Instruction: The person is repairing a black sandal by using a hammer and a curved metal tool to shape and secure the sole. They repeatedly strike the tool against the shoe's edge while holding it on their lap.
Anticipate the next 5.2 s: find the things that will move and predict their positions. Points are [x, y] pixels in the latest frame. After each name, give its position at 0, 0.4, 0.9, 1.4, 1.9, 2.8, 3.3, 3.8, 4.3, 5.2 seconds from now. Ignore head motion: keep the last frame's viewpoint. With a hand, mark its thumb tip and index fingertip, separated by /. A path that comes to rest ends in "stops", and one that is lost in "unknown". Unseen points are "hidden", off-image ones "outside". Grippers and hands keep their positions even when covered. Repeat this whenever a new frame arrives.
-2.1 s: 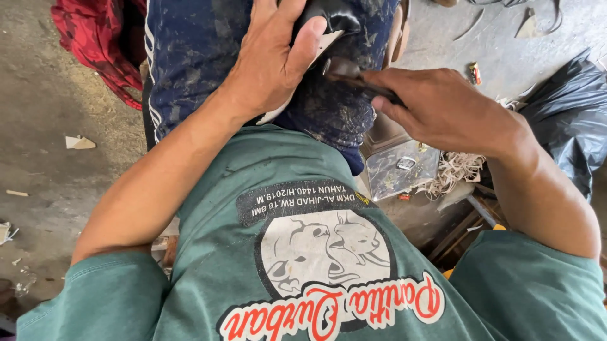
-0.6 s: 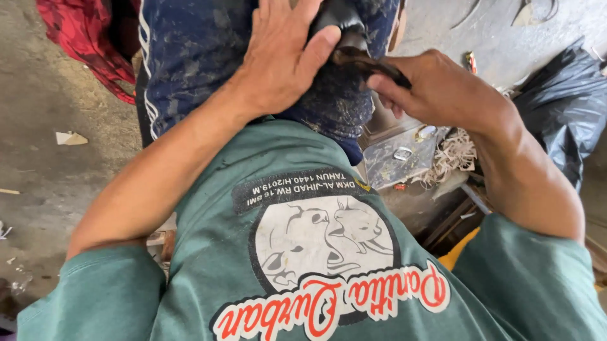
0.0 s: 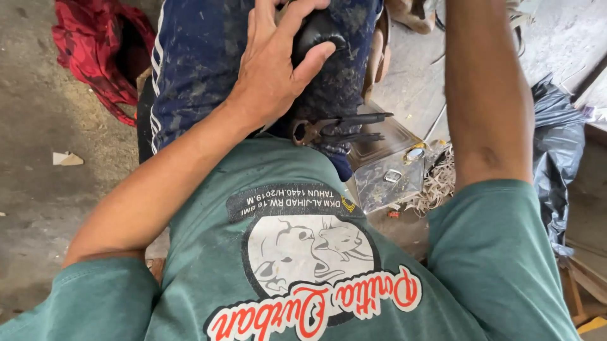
black sandal on wooden last: [313, 38] [302, 33] [298, 33] [292, 29] [288, 56] [280, 45] [279, 48] [274, 49] [277, 47] [279, 51]
cobbler's hammer with wooden handle: hidden [442, 4] [355, 29] [391, 28] [392, 74] [425, 86] [429, 79] [383, 82] [482, 138] [500, 114]
left hand: [328, 44]/[325, 7] [326, 40]/outside [325, 44]/outside [318, 40]/outside [311, 32]/outside outside/[304, 2] [304, 65]/outside [303, 67]/outside [313, 63]/outside [312, 66]/[280, 6]

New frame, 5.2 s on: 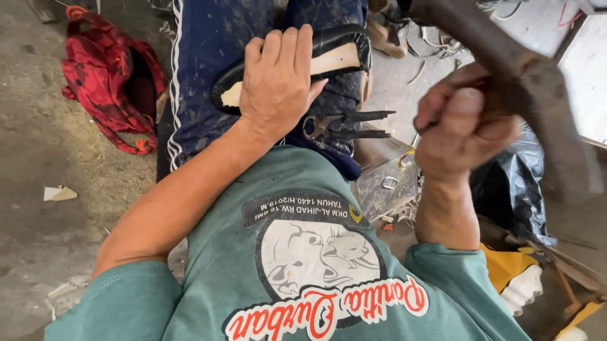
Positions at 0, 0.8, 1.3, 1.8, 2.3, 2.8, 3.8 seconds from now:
black sandal on wooden last: [299, 66] [298, 56] [335, 35] [328, 36] [337, 37] [336, 34] [329, 28]
cobbler's hammer with wooden handle: [503, 85] [423, 86] [430, 87] [387, 87] [465, 66] [413, 75] [420, 56]
left hand: [324, 79]/[305, 27] [318, 72]/[300, 15] [352, 50]/[328, 20] [347, 58]/[329, 22] [349, 61]/outside [353, 54]/outside [355, 58]/outside
right hand: [471, 90]/[457, 72] [405, 84]/[395, 97] [412, 88]/[401, 100] [373, 79]/[384, 77] [449, 62]/[437, 67] [393, 75]/[392, 83] [398, 57]/[402, 77]

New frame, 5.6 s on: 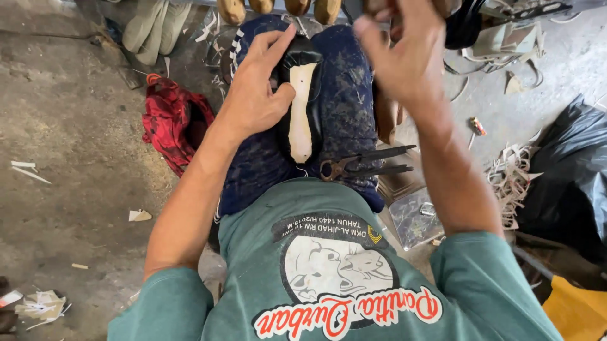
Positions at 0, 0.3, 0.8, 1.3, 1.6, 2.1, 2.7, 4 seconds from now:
black sandal on wooden last: [301, 102] [304, 100] [296, 115] [308, 121] [273, 79] [271, 86] [282, 99] [261, 78]
metal pincers with black handles: [362, 164] [362, 164] [362, 164] [389, 167] [349, 140] [303, 149] [314, 167] [286, 139]
left hand: [285, 82]/[293, 26] [297, 78]/[297, 31] [308, 54]/[306, 42] [317, 121]/[314, 70] [258, 80]/[230, 14] [234, 35]/[251, 56] [245, 51]/[267, 51] [215, 38]/[237, 77]
right hand: [344, 43]/[357, 4] [323, 66]/[323, 48] [356, 142]/[364, 129] [387, 179]/[367, 162] [341, 158]/[328, 147] [307, 164]/[270, 159] [326, 189]/[301, 193] [291, 159]/[288, 147]

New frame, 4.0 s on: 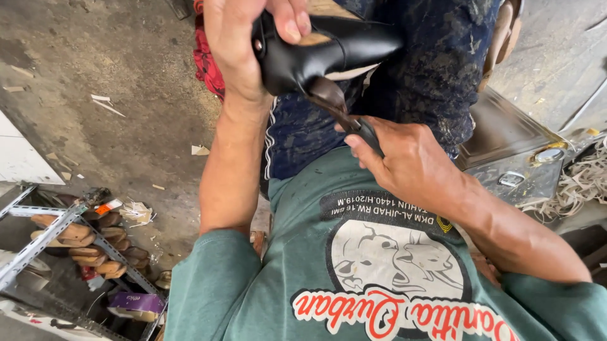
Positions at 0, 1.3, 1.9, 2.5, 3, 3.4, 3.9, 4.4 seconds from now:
black sandal on wooden last: [322, 45] [325, 51] [331, 68] [336, 68] [341, 59] [337, 66] [341, 66] [404, 42]
metal pincers with black handles: [346, 116] [343, 101] [340, 119] [319, 146] [345, 108] [349, 112] [355, 127] [404, 131]
left hand: outside/[290, 44] [280, 71]/[275, 18] [295, 96]/[280, 52] [309, 106]/[287, 63] [283, 88]/[274, 45] [302, 99]/[281, 51] [309, 97]/[282, 56] [358, 41]/[348, 3]
right hand: [351, 143]/[348, 126] [351, 121]/[348, 112] [343, 136]/[343, 125] [321, 158]/[332, 150] [353, 126]/[343, 107] [365, 138]/[367, 114] [364, 141]/[366, 129] outside

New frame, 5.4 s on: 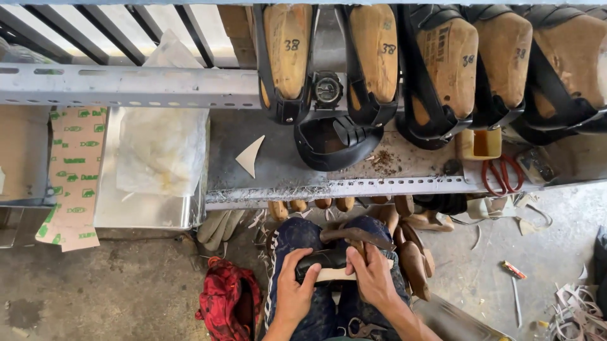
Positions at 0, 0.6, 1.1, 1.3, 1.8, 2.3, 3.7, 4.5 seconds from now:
black sandal on wooden last: [334, 263] [338, 266] [350, 261] [349, 257] [340, 255] [338, 276] [328, 290] [353, 284]
cobbler's hammer with wooden handle: [358, 242] [366, 253] [373, 256] [368, 255] [373, 244] [416, 304] outside [415, 331]
left hand: [316, 265]/[313, 252] [322, 265]/[317, 254] [326, 256]/[322, 246] [325, 253]/[322, 244] [322, 254]/[308, 235] [279, 282]/[313, 262] [320, 303]/[277, 283] [360, 304]/[337, 272]
right hand: [352, 247]/[349, 261] [360, 257]/[353, 278] [364, 257]/[358, 269] [361, 256]/[355, 265] [363, 246]/[358, 266] [386, 295]/[381, 308] outside [399, 334]/[390, 316]

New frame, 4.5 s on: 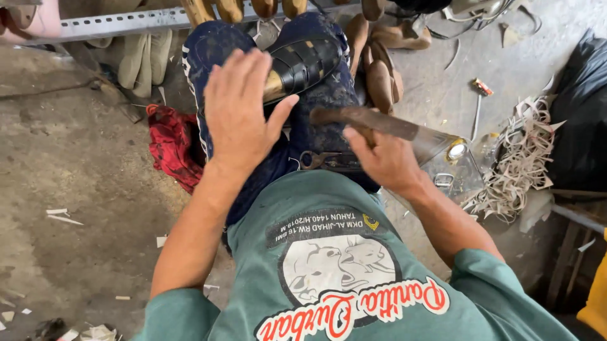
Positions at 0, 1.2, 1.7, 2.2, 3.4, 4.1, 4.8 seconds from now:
black sandal on wooden last: [289, 71] [304, 49] [308, 58] [263, 87] [228, 82] [229, 78] [233, 77]
metal pincers with black handles: [337, 161] [337, 161] [337, 161] [337, 161] [274, 106] [285, 95] [294, 88]
cobbler's hammer with wooden handle: [368, 123] [429, 9] [421, 10] hidden hidden hidden hidden
left hand: [299, 96]/[266, 58] [312, 71]/[292, 55] [318, 103]/[299, 81] [273, 106]/[253, 72] [193, 85]/[207, 58] [196, 78]/[211, 54] [214, 92]/[227, 58]
right hand: [349, 128]/[341, 113] [402, 0]/[425, 28] [402, 2]/outside unknown

